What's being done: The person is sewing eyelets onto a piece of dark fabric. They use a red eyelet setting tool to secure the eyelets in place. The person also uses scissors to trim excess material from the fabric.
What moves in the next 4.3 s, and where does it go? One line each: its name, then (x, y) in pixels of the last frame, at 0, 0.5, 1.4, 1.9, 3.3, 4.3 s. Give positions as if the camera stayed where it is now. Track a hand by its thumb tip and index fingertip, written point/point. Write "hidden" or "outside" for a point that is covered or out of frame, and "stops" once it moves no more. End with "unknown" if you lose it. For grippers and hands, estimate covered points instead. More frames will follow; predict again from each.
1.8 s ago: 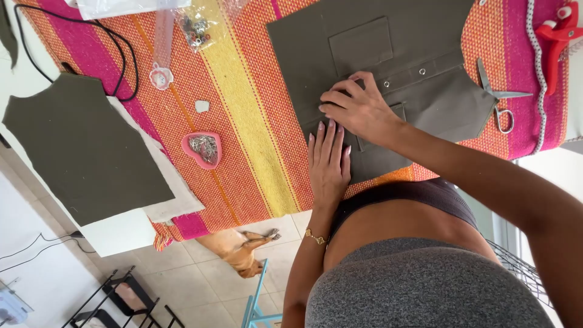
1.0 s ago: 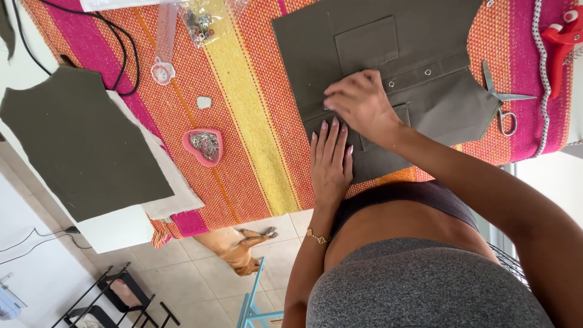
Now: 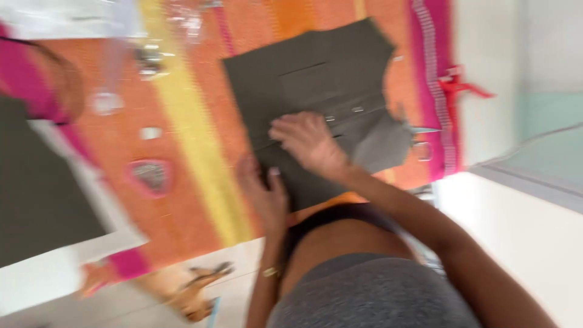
silver scissors: (410, 130) (409, 129) (424, 133) stops
left hand: (272, 169)/(250, 157) (273, 175)/(248, 159) (292, 130)/(291, 124) (291, 130)/(293, 122) (290, 117)/(291, 113) (284, 118)/(294, 118)
right hand: (282, 143)/(273, 137) (396, 136)/(411, 119) (283, 32)/(284, 31) (215, 4)/outside (299, 113)/(302, 111) (297, 115)/(301, 112)

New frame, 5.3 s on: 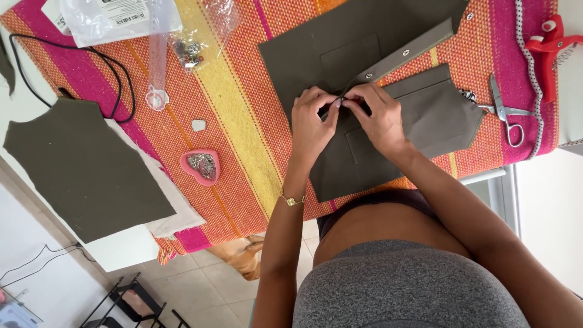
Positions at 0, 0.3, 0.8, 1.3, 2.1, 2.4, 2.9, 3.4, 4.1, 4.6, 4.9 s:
dark olive fabric panel with pocket and four eyelets: (353, 48) (353, 50) (351, 50) (351, 50) (340, 48) (338, 48) (337, 48) (352, 63) stops
dark olive fabric panel with pocket and green-stitched hem: (387, 138) (387, 140) (387, 140) (385, 139) (385, 140) (386, 139) (385, 138) (376, 142) stops
left hand: (337, 102)/(339, 104) (338, 102)/(340, 105) (338, 101)/(339, 106) (337, 99)/(338, 102) (337, 101)/(338, 99) (337, 98)/(337, 98) (333, 99)/(336, 98) (346, 124)/(351, 106) (311, 153)/(287, 133) (309, 154)/(289, 138) (312, 152)/(289, 137)
right hand: (344, 99)/(348, 95) (344, 100)/(348, 96) (342, 101)/(346, 97) (344, 98)/(346, 95) (344, 97)/(343, 95) (345, 94)/(343, 91) (351, 85)/(347, 90) (406, 91)/(405, 91) (318, 27)/(321, 31) outside (382, 80)/(376, 73)

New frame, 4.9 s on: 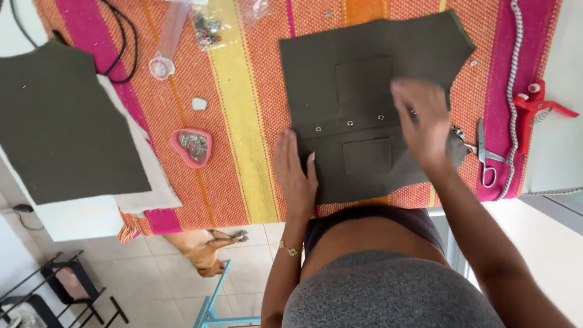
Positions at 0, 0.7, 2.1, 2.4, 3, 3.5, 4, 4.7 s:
dark olive fabric panel with pocket and four eyelets: (366, 78) (366, 78) (366, 78) (366, 78) (235, 90) (229, 72) (229, 72) (223, 68)
dark olive fabric panel with pocket and green-stitched hem: (372, 158) (370, 164) (362, 151) (362, 146) (354, 154) (358, 154) (358, 155) (352, 152)
left hand: (311, 154)/(293, 135) (303, 121)/(299, 115) (306, 209)/(303, 192) (313, 183)/(303, 204) (311, 188)/(316, 196) (313, 190)/(319, 197) (316, 187)/(319, 187) (314, 189)/(315, 187)
right hand: (395, 99)/(391, 91) (364, 137)/(367, 126) (373, 184)/(373, 180) (377, 51)/(371, 41) (213, 92)/(213, 81) outside (353, 32)/(356, 34) (237, 48)/(236, 31)

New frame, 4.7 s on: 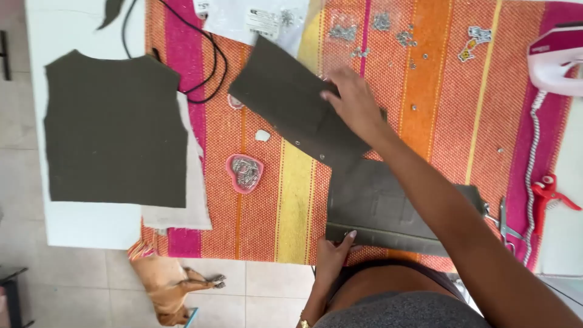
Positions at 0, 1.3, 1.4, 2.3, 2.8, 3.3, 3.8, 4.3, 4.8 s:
dark olive fabric panel with pocket and four eyelets: (305, 108) (333, 135) stops
small silver eyelet ring: hidden hidden hidden (380, 243) (377, 242) (393, 241) (377, 243) stops
left hand: (356, 233)/(353, 232) (361, 246)/(362, 245) (364, 246)/(365, 246) (370, 246)/(370, 244) (371, 246)/(372, 242) (357, 241)/(360, 244) (370, 246)/(370, 243) stops

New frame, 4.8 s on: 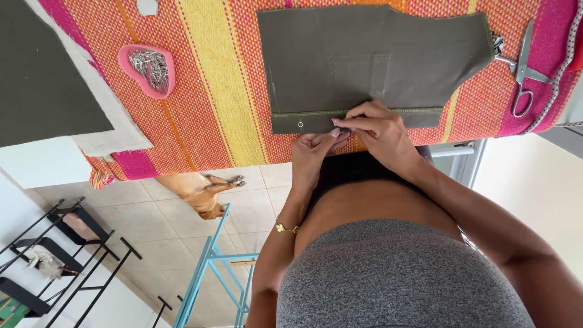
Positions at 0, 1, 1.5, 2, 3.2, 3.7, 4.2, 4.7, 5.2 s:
dark olive fabric panel with pocket and four eyelets: outside outside outside outside outside outside outside outside (362, 38)
dark olive fabric panel with pocket and green-stitched hem: (363, 69) (377, 58) (374, 59) (388, 55) (367, 55) (374, 54) (368, 126) stops
left hand: (338, 131)/(338, 130) (342, 124)/(338, 131) (340, 125)/(342, 131) (342, 124)/(346, 129) (333, 152)/(338, 138) (312, 141)/(309, 126) outside (255, 80)/(233, 98) (281, 96)/(269, 94)
right hand: (351, 125)/(337, 123) (361, 121)/(340, 116) (486, 98)/(482, 93) (442, 76)/(465, 65) (423, 117)/(418, 107) (426, 113)/(412, 104) outside outside/(500, 13) (453, 48)/(475, 42)

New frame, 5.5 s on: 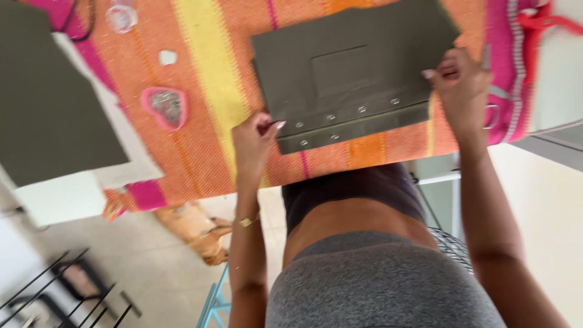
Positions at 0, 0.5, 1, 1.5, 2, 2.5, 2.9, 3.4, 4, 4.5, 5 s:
dark olive fabric panel with pocket and four eyelets: (346, 69) (346, 71) (345, 72) (346, 73) (345, 72) (144, 52) (144, 52) (144, 52) hidden hidden hidden
dark olive fabric panel with pocket and green-stitched hem: (353, 126) (353, 126) (353, 126) (353, 126) (353, 126) (353, 126) (353, 126) (330, 82) (331, 69) stops
left hand: (284, 123)/(274, 126) (282, 124)/(276, 126) (282, 125)/(276, 129) (282, 125)/(275, 130) (269, 120)/(267, 124) (140, 103)/(82, 77) (265, 174)/(265, 165) (316, 162)/(319, 152) (330, 144)/(337, 154) (330, 145)/(337, 156) (329, 145)/(336, 160)

